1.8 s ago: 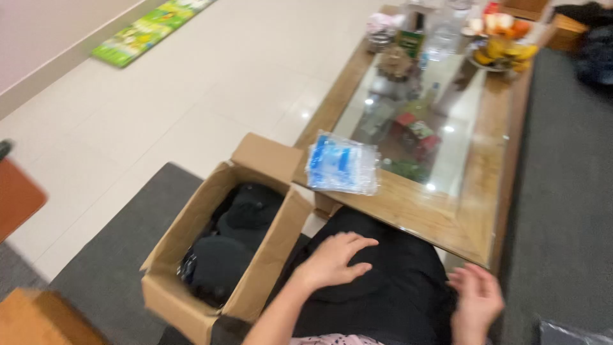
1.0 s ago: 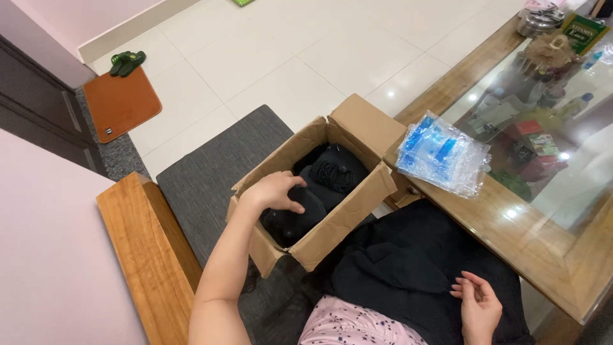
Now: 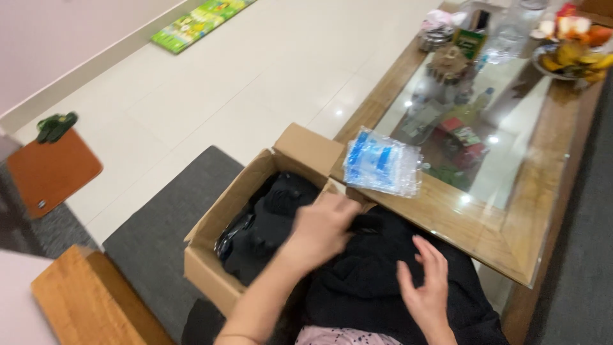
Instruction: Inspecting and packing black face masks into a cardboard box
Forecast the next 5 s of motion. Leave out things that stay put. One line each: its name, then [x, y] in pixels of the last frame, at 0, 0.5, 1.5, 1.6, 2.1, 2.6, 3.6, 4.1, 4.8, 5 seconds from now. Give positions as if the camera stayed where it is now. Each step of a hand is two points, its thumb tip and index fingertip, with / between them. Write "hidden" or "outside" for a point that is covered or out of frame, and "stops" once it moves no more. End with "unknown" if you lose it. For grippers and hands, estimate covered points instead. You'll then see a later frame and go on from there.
stack of black face masks: [358, 223] [466, 226] [460, 219] [463, 220] [434, 236] [431, 241] [421, 239] [413, 237] stops
black face mask: hidden hidden hidden hidden hidden hidden [436, 239] [474, 231] [479, 238] [480, 238]
left hand: [343, 229]/[352, 211] [458, 238]/[472, 217] [448, 230]/[462, 211] [450, 234]/[465, 199] [429, 251]/[435, 251] [426, 254]/[431, 251] [416, 256]/[421, 246] [414, 247]/[411, 234] [412, 247]/[413, 237] [409, 249]/[417, 242]
right hand: [401, 267]/[416, 239] [456, 241]/[474, 223] [459, 236]/[467, 221] [464, 236]/[471, 224] [442, 250]/[440, 239] [443, 262]/[466, 245] [443, 258]/[447, 253] [490, 246]/[492, 246] [483, 254]/[495, 252] [483, 256]/[496, 253]

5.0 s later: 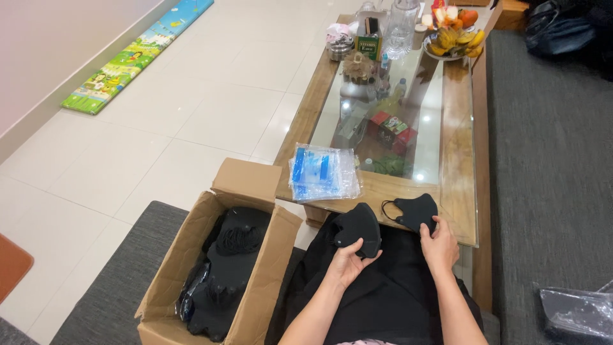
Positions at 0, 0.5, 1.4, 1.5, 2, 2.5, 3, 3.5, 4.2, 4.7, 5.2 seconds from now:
stack of black face masks: [358, 228] [366, 230] [366, 231] [366, 230] [365, 229] [363, 230] [365, 231] [365, 231] [367, 230] [368, 235] [366, 239]
black face mask: hidden hidden hidden hidden [379, 222] [418, 210] [418, 206] [418, 212] stops
left hand: [360, 240]/[366, 232] [369, 245]/[374, 240] [372, 247]/[374, 245] [372, 247]/[374, 241] [370, 247]/[375, 244] [366, 243]/[371, 237] [368, 245]/[373, 241] [368, 245]/[373, 242] [370, 244]/[375, 240] [375, 251]/[378, 248] [378, 256]/[379, 250]
right hand: [424, 226]/[434, 220] [375, 250]/[389, 226] [382, 249]/[386, 234] [380, 249]/[386, 241] [386, 246]/[389, 240] [429, 223]/[432, 224] [429, 219]/[436, 213] [430, 225]/[438, 218] [408, 236]/[407, 227] [392, 232]/[391, 221] [384, 227]/[387, 224]

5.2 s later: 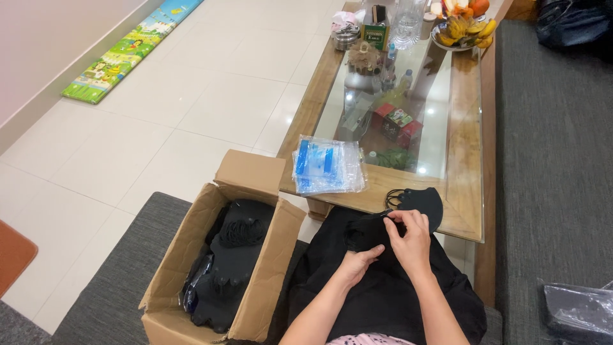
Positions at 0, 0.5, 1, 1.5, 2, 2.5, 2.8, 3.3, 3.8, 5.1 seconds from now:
black face mask: hidden hidden hidden [379, 214] [421, 200] [423, 206] stops
left hand: [381, 250]/[382, 244] [381, 250]/[383, 244] [378, 248]/[382, 245] [373, 240]/[376, 235] [370, 238]/[376, 234] [370, 238]/[376, 235] [370, 239]/[375, 234] [372, 240]/[376, 234] stops
right hand: [387, 222]/[390, 218] [389, 220]/[386, 212] [388, 225]/[389, 212] [386, 236]/[388, 226] [428, 213]/[431, 211] [434, 216]/[441, 210] [431, 217]/[445, 209] [432, 216]/[443, 208] [389, 217]/[389, 204] [393, 234]/[392, 225]

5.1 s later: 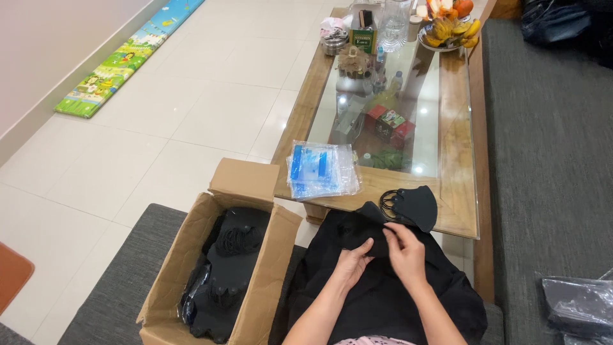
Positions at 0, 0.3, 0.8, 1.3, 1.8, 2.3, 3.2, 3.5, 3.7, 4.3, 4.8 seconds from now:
stack of black face masks: [364, 229] [365, 229] [366, 229] [364, 230] [369, 229] [369, 230] [367, 241] [367, 240] stops
black face mask: [374, 221] [416, 197] [417, 204] [411, 205] stops
left hand: [370, 242]/[371, 236] [368, 241]/[373, 236] [369, 242]/[372, 235] [367, 242]/[371, 234] [371, 245]/[375, 240] [373, 242]/[373, 234] [380, 253]/[374, 240] stops
right hand: [387, 234]/[386, 226] [420, 214]/[428, 208] [425, 218]/[436, 209] [421, 218]/[428, 208] [376, 248]/[390, 226] [386, 242]/[400, 222] [385, 225]/[385, 209] [387, 224]/[383, 222] [389, 220]/[386, 215] [388, 220]/[384, 219] [396, 226]/[391, 220]

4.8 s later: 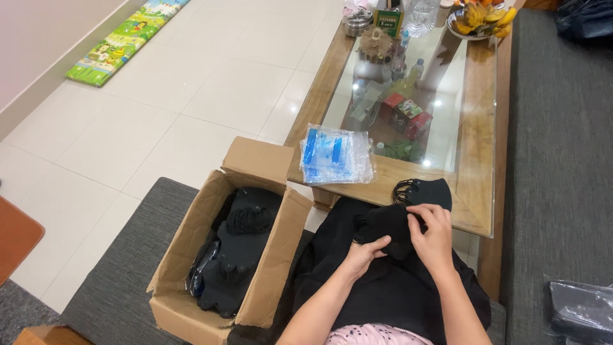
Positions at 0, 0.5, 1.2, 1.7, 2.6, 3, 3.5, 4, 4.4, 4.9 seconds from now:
stack of black face masks: [383, 227] [382, 223] [381, 222] [377, 221] [380, 219] [382, 221] [382, 223] [385, 225] [394, 230] [398, 235]
black face mask: hidden hidden [391, 217] [398, 213] [429, 195] stops
left hand: [390, 240]/[385, 228] [384, 236]/[386, 230] [382, 234]/[385, 229] [382, 234]/[385, 228] [381, 233]/[385, 229] [382, 235]/[386, 229] [383, 237]/[386, 233] [384, 236]/[388, 233] [390, 241]/[393, 239] [396, 244]/[398, 242]
right hand: [412, 215]/[407, 209] [401, 237]/[405, 217] [397, 239]/[398, 232] [413, 224]/[418, 218] [441, 209]/[452, 201] [428, 215]/[436, 205] [394, 240]/[408, 219] [427, 255]/[434, 239] outside outside

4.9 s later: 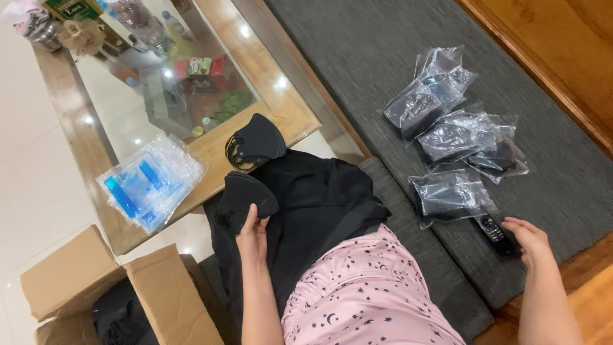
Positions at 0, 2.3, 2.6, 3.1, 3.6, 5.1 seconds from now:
stack of black face masks: [247, 199] [236, 208] [236, 210] [232, 216] [231, 216] [227, 210]
left hand: [252, 208]/[254, 203] [244, 217]/[243, 210] [245, 218]/[244, 208] [250, 217]/[249, 209] [251, 216]/[248, 209] [238, 219]/[239, 212]
right hand: [505, 224]/[506, 219] [349, 172]/[344, 166] [258, 189]/[252, 184] [234, 198]/[221, 186] [233, 198]/[226, 196] [263, 148]/[268, 136]

